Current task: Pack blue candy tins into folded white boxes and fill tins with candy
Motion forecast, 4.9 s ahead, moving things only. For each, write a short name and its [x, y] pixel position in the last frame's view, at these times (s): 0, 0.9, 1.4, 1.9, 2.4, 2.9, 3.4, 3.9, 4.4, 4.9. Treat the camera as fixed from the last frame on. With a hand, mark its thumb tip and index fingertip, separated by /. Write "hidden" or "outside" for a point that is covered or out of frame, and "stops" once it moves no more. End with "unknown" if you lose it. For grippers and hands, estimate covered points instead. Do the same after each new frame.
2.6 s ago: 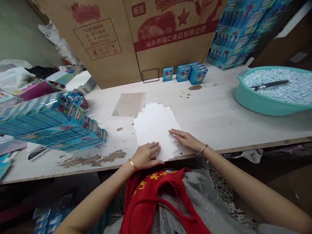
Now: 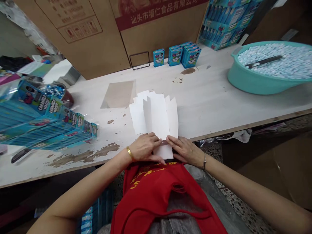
white and blue folding cardboard tray: [161, 124] [155, 118] [155, 117] [152, 112] [153, 112] [159, 124] [157, 124] [163, 125] stops
left hand: [163, 154]/[161, 145] [154, 140]/[139, 124] [155, 137]/[143, 121] [159, 139]/[163, 126] [158, 139]/[162, 136] [156, 112]/[159, 109] [151, 115]/[153, 116] [157, 113]/[158, 115] [158, 135]/[158, 133] [158, 130]/[156, 129]
right hand: [174, 149]/[165, 140] [169, 143]/[161, 134] [162, 139]/[158, 136] [164, 138]/[160, 134] [163, 131]/[170, 113] [173, 128]/[163, 117] [175, 122]/[168, 120] [175, 116]/[171, 117] unknown

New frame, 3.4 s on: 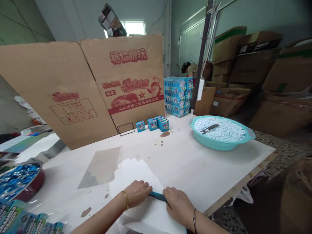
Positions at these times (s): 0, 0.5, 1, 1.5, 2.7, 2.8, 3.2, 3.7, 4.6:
white and blue folding cardboard tray: [154, 208] [161, 208] [164, 215] [163, 212] [163, 202] [164, 202] [162, 198] [170, 204] [169, 191]
left hand: [145, 194]/[148, 194] [151, 190]/[153, 191] [157, 233]/[156, 228] [156, 222]/[154, 219] [157, 216]/[159, 215] [157, 218]/[158, 215] [168, 212]/[169, 206] [158, 233]/[160, 229] [173, 219]/[170, 208]
right hand: [173, 203]/[165, 200] [171, 192]/[168, 193] unknown

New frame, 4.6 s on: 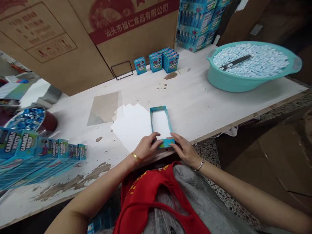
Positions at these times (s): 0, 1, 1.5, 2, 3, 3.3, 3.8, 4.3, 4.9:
white and blue folding cardboard tray: [161, 126] [159, 115] [175, 83] [173, 80] [175, 78] [173, 78] [173, 78] [174, 74] [176, 74]
bunch of three blue candy tins: [171, 62] [171, 62] [171, 62] [167, 56] [177, 67] [171, 75] [171, 75] [172, 72] [178, 58]
bunch of three blue candy tins: [156, 62] [156, 62] [156, 62] [156, 62] [156, 62] [153, 56] [162, 54] [163, 54] [173, 80]
right hand: [172, 147]/[168, 138] [165, 127]/[162, 116] [180, 96]/[178, 91] [179, 96]/[177, 91] [179, 90]/[176, 86] [178, 91]/[176, 87] [177, 93]/[174, 88] [177, 91]/[176, 86] [182, 83]/[178, 80]

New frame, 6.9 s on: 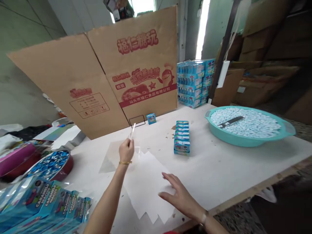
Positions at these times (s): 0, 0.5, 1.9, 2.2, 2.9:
white and blue folding cardboard tray: [182, 146] [182, 146] [179, 143] [181, 137] [143, 197]
bunch of three blue candy tins: [182, 127] [182, 127] [181, 123] [183, 122] [127, 170]
bunch of three blue candy tins: [182, 142] [182, 142] [178, 138] [181, 137] [121, 226]
clear plastic sleeve: [133, 144] [173, 165] [196, 157] [203, 132] [165, 193]
left hand: [131, 141]/[131, 148] [163, 151]/[162, 160] [175, 119]/[178, 127] [182, 120]/[182, 123] [117, 197]/[122, 190]
right hand: [160, 194]/[161, 175] [168, 183]/[172, 172] [200, 144]/[196, 145] [188, 137]/[185, 137] [162, 182]/[156, 179]

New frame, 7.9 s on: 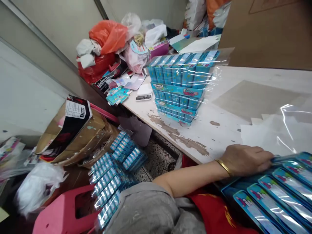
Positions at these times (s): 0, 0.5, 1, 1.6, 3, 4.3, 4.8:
white and blue folding cardboard tray: [253, 192] [252, 188] [241, 186] [249, 184] [300, 180] [242, 211] [128, 169]
bunch of three blue candy tins: [298, 175] [283, 180] [273, 168] [266, 155] [270, 150] [204, 188] [120, 171]
bunch of three blue candy tins: [266, 208] [261, 201] [241, 194] [250, 194] outside [273, 200] [131, 159]
clear plastic sleeve: [288, 136] [268, 155] [279, 154] [255, 178] [311, 169] [240, 195] [126, 166]
left hand: [273, 161]/[265, 160] [267, 169]/[261, 174] [244, 157]/[239, 159] [213, 191]/[211, 194] [266, 133]/[245, 134] [169, 172]/[169, 172] [112, 175]/[114, 176]

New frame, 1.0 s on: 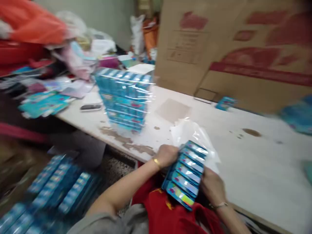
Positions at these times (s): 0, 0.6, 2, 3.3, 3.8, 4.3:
white and blue folding cardboard tray: [181, 179] [184, 175] [201, 162] [182, 201] [70, 217] [79, 201]
bunch of three blue candy tins: [192, 158] [188, 150] [188, 147] [157, 195] [54, 229] [68, 209]
bunch of three blue candy tins: [182, 185] [186, 183] [219, 160] [193, 182] [76, 198] [83, 188]
clear plastic sleeve: [193, 148] [186, 169] [203, 153] [179, 188] [66, 213] [76, 198]
left hand: [179, 155]/[177, 157] [166, 194]/[165, 197] [184, 136]/[176, 138] [125, 195]/[125, 195] outside unknown

